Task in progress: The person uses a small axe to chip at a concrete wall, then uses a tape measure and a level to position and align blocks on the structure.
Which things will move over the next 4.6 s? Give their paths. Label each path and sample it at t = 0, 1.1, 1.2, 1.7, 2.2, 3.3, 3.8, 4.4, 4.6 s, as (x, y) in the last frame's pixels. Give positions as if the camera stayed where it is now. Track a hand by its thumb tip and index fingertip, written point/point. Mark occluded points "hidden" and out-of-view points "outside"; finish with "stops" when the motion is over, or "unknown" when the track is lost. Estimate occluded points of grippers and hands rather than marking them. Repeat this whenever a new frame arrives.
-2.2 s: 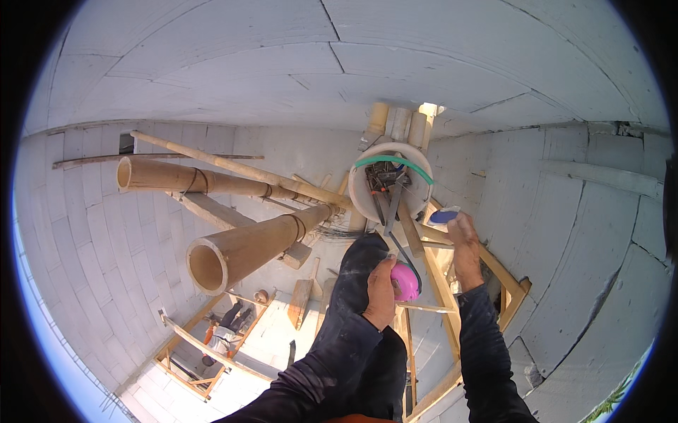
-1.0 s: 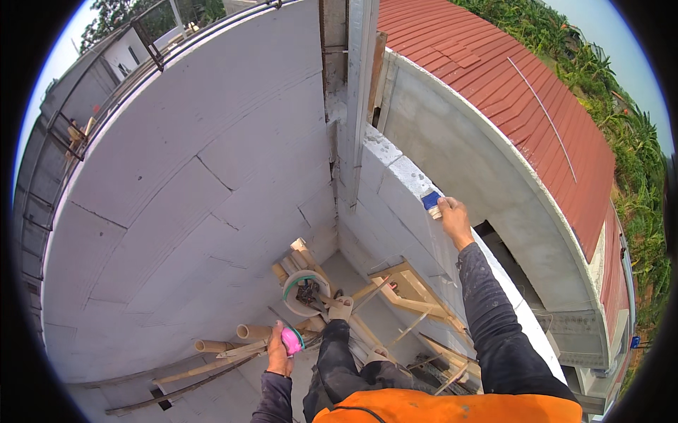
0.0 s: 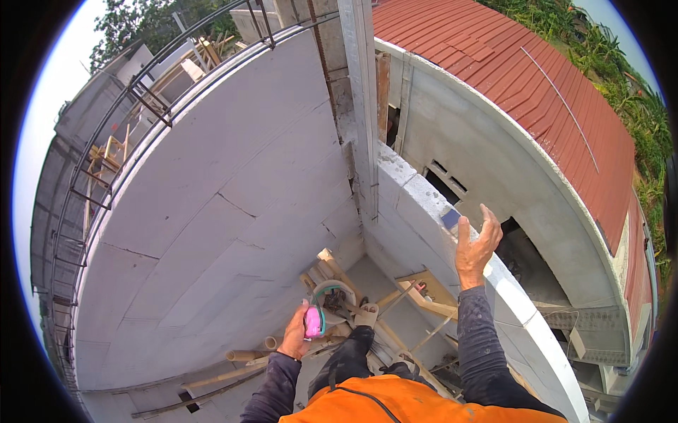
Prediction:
pink and teal tape measure: (314, 323) (346, 165) (347, 164) (364, 265) (408, 329) (338, 390) (337, 393) (337, 399) (323, 396)
left hand: (305, 300)/(316, 308) (369, 139)/(347, 134) (369, 140)/(349, 134) (367, 240)/(371, 253) (415, 356)/(419, 303) (328, 378)/(339, 366) (330, 383)/(341, 374) (335, 387)/(345, 380) (319, 384)/(329, 377)
right hand: (455, 223)/(473, 211) (403, 347)/(409, 344) (404, 348)/(410, 345) (399, 297)/(403, 280) (422, 309)/(400, 311) unknown

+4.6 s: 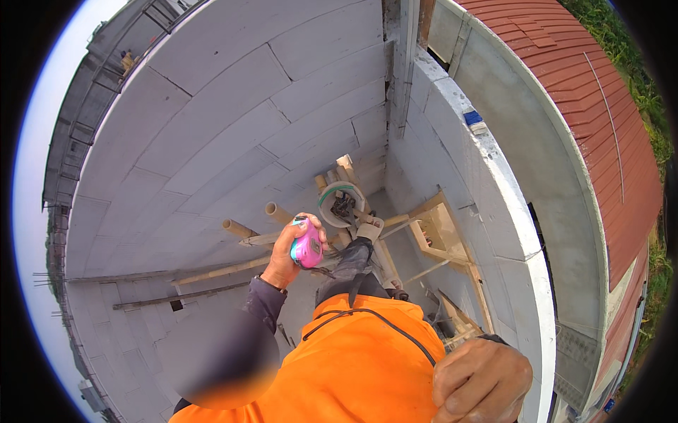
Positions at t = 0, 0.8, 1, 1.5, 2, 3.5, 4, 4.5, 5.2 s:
pink and teal tape measure: (306, 244) (531, 408) (509, 308) (462, 270) (390, 289) (359, 293) (322, 301) (340, 287) (345, 299)
left hand: (307, 224)/(320, 224) (510, 421)/(537, 401) (505, 324)/(518, 293) (461, 278)/(466, 246) (409, 292)/(406, 258) (383, 284)/(385, 274) (350, 301)/(354, 299) (364, 288)/(358, 286) (364, 297)/(361, 299)
right hand: outside (486, 321)/(483, 305) (527, 303)/(518, 285) (469, 274)/(472, 263) (415, 274)/(410, 270) (388, 277)/(383, 279) (438, 272)/(435, 275) (405, 265)/(402, 260) (400, 278)/(398, 273)

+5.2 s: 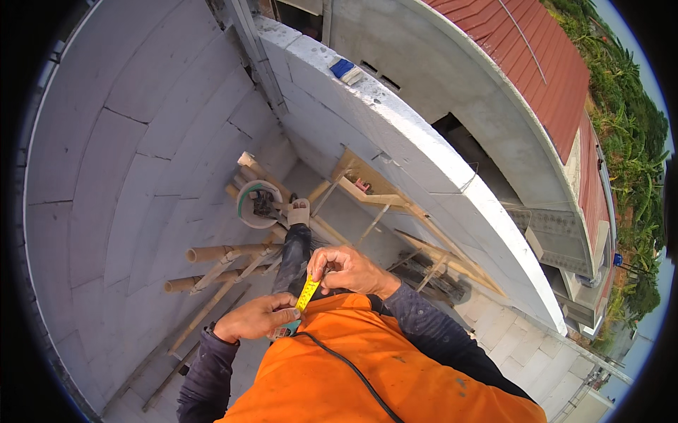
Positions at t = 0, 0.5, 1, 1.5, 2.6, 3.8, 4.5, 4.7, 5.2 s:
pink and teal tape measure: (284, 326) (259, 335) (267, 296) (269, 293) hidden (252, 208) stops
wooden plumb line block with blue string: hidden hidden hidden hidden hidden (246, 211) (227, 211) (230, 213) (215, 190)
left hand: (299, 315)/(300, 315) (280, 319)/(288, 309) (281, 302)/(277, 290) (280, 292)/(271, 278) (262, 211)/(253, 210) (243, 215)/(241, 215) (222, 203)/(228, 202) (223, 202)/(230, 200) (195, 164)/(211, 172)
right hand: (322, 283)/(317, 279) (281, 286)/(276, 274) (275, 282)/(275, 274) (290, 274)/(292, 270) (360, 288)/(361, 291) (354, 278)/(355, 282) (326, 194)/(331, 188) (297, 203)/(298, 191) (250, 211)/(246, 210)

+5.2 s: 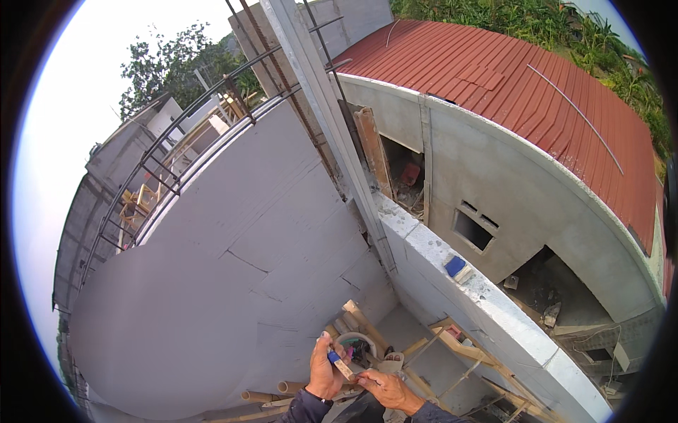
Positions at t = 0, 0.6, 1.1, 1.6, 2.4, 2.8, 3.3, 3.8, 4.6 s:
wooden plumb line block with blue string: (336, 358) (365, 410) (333, 377) (287, 375) (125, 249) outside hidden hidden hidden
metal plumb bob: hidden (406, 376) (414, 375) (420, 377) (435, 383) (399, 337) (377, 274) (395, 214) (396, 189)
left hand: (322, 333)/(334, 342) (364, 410)/(373, 409) (344, 392)/(336, 377) (307, 393)/(292, 373) (167, 294)/(141, 235) outside unknown
right hand: (361, 380)/(357, 376) (391, 387)/(384, 387) (398, 393)/(392, 398) (412, 375)/(407, 376) (440, 317)/(433, 318) (410, 284)/(406, 279) (497, 304)/(513, 287) (508, 292)/(519, 286) (504, 293)/(514, 288)

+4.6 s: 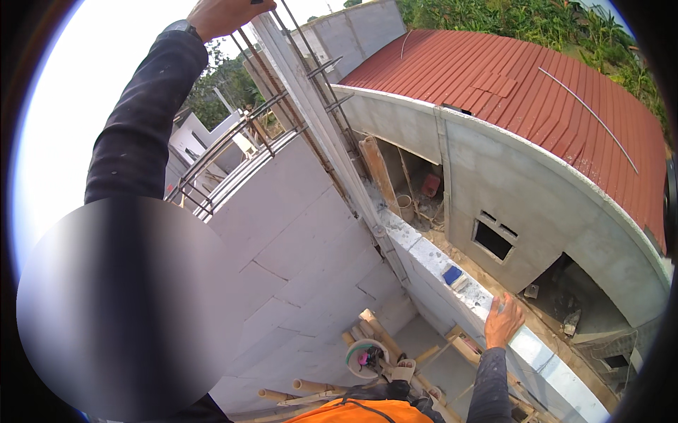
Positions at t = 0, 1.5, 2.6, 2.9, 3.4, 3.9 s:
metal plumb bob: (382, 211) hidden (392, 224) (385, 226) (392, 221) (392, 207)
left hand: outside (233, 4)/outside (237, 9)/outside stops

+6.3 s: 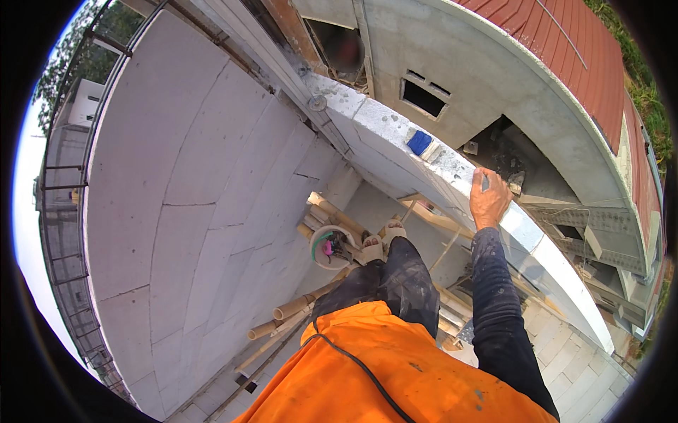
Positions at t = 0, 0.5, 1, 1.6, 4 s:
right hand: (476, 172)/(483, 173) (478, 174)/(484, 173) (339, 109)/(346, 84) (314, 111)/(326, 86) (480, 190)/(490, 182)

